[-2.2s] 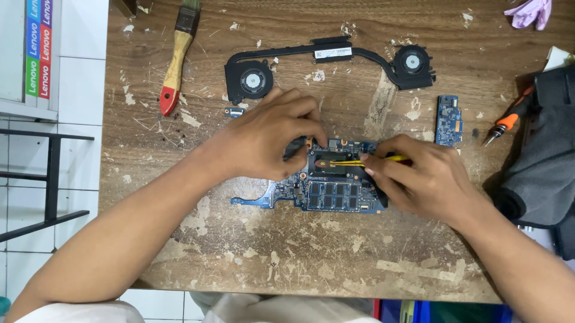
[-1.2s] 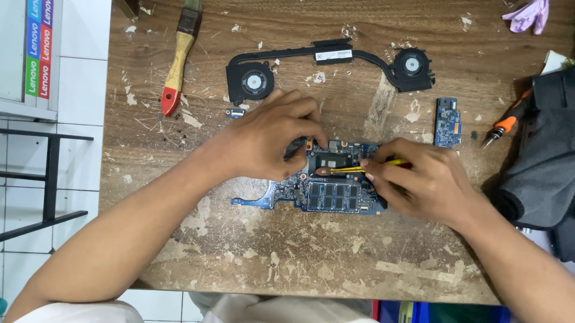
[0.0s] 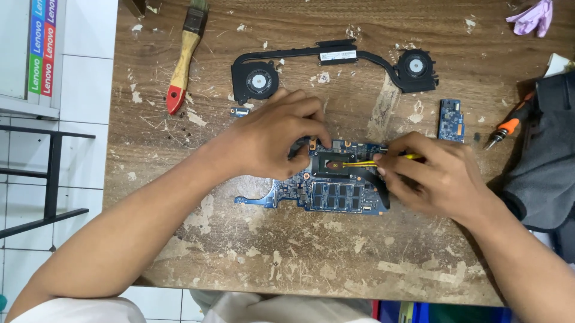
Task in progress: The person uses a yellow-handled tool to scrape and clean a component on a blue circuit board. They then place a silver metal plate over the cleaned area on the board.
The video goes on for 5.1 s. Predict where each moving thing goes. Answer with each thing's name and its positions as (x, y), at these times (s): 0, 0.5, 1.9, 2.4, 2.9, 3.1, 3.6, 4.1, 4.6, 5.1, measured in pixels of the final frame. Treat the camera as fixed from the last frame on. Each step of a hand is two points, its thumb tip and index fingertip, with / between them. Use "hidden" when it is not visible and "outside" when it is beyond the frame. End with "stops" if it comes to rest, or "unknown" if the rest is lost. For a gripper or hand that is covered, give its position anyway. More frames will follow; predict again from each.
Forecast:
left hand: (304, 156)/(325, 148) (305, 155)/(327, 148) (305, 139)/(317, 140) (306, 136)/(312, 139) (315, 150)/(322, 140) (321, 177)/(327, 148) stops
right hand: (378, 166)/(386, 167) (382, 164)/(388, 167) (380, 159)/(380, 159) (382, 161)/(379, 162) (380, 165)/(379, 166) (382, 159)/(379, 160) (378, 161)/(378, 161) (379, 166)/(377, 165) (378, 164)/(379, 162) (381, 157)/(379, 157)

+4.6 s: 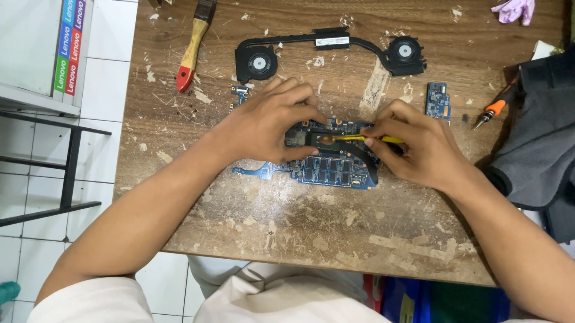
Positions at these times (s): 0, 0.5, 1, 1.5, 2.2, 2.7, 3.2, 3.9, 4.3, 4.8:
left hand: (314, 152)/(320, 125) (314, 153)/(322, 124) (315, 154)/(321, 125) (312, 153)/(321, 125) (313, 154)/(320, 125) (313, 154)/(322, 125) (313, 154)/(322, 124) (314, 155)/(321, 125) (313, 151)/(322, 126) (305, 135)/(320, 126)
right hand: (370, 141)/(370, 139) (371, 133)/(369, 133) (362, 143)/(362, 142) (367, 134)/(367, 132) (361, 140)/(360, 140) (366, 133)/(365, 132) (361, 144)/(359, 142) (364, 146)/(363, 144) (362, 145)/(362, 141) (364, 146)/(365, 146)

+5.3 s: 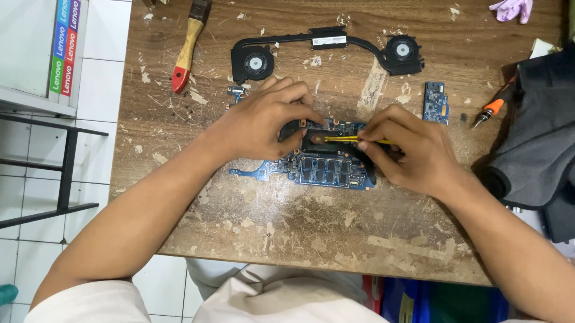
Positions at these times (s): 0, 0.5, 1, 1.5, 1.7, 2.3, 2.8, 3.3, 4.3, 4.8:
yellow tweezers with brown cleaning wad: (349, 139) (352, 135) (354, 134) (355, 141) (358, 136) (355, 141) (355, 141) (356, 144) (357, 135) (359, 129)
left hand: (301, 132)/(319, 124) (300, 133)/(319, 124) (302, 132)/(318, 124) (308, 137)/(319, 124) (308, 137)/(320, 124) (308, 138)/(318, 125) (309, 137)/(319, 124) (310, 143)/(322, 124) stops
right hand: (363, 140)/(366, 143) (368, 138)/(370, 140) (370, 137)/(372, 140) (369, 142)/(373, 146) (369, 138)/(374, 141) (369, 144)/(371, 146) (369, 144)/(373, 147) (367, 149)/(371, 149) (368, 139)/(371, 139) (371, 132)/(375, 130)

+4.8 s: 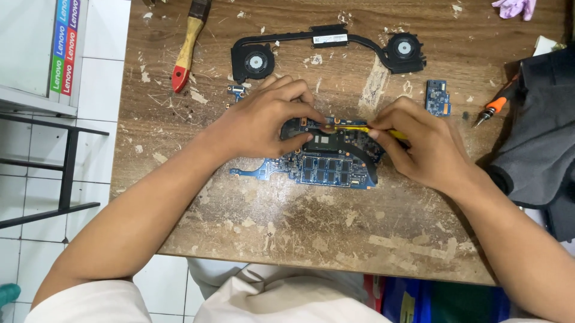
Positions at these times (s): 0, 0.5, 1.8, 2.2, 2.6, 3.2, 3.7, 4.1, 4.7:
yellow tweezers with brown cleaning wad: (359, 128) (355, 138) (358, 137) (358, 131) (346, 139) (348, 137) (354, 136) (353, 131) (354, 138)
left hand: (310, 142)/(322, 124) (308, 142)/(323, 124) (309, 142)/(322, 124) (308, 143)/(322, 124) (308, 139)/(323, 124) (305, 138)/(322, 123) (300, 133)/(320, 124) stops
right hand: (372, 132)/(376, 130) (367, 144)/(367, 142) (368, 142)/(370, 141) (369, 135)/(373, 132) (358, 140)/(366, 145) (362, 138)/(369, 142) (366, 135)/(370, 141) (367, 132)/(371, 136) (368, 137)/(370, 142)

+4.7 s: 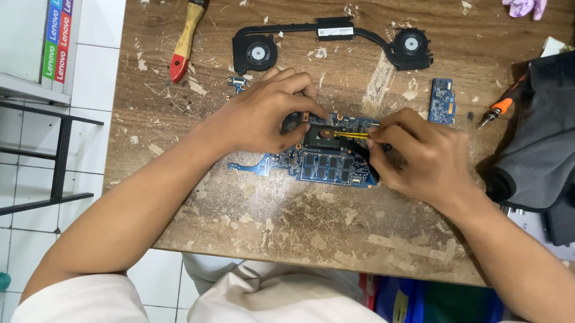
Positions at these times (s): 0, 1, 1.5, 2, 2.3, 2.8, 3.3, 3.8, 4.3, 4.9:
right hand: (372, 135)/(375, 141) (386, 134)/(384, 139) (376, 135)/(377, 139) (379, 132)/(380, 137) (375, 134)/(375, 140) (366, 134)/(375, 140) (367, 133)/(372, 139) (364, 140)/(370, 141) (368, 134)/(374, 135) (367, 135)/(373, 136)

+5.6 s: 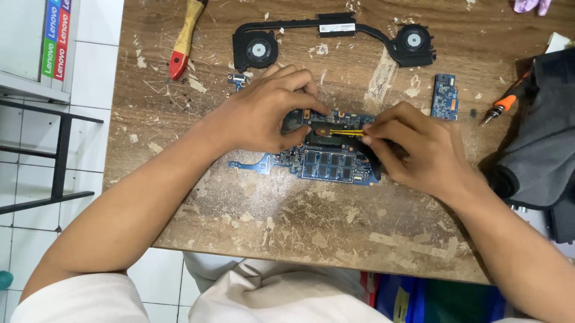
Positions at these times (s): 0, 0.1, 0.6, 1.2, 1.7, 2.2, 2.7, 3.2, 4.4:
yellow tweezers with brown cleaning wad: (353, 133) (357, 133) (355, 137) (357, 129) (356, 130) (354, 133) (357, 139) (354, 138) (374, 125)
right hand: (364, 136)/(370, 137) (371, 134)/(374, 138) (368, 137)/(371, 140) (372, 130)/(375, 135) (368, 131)/(373, 136) (367, 135)/(371, 139) (369, 140)/(373, 142) (366, 142)/(370, 142) (390, 125)/(391, 126)

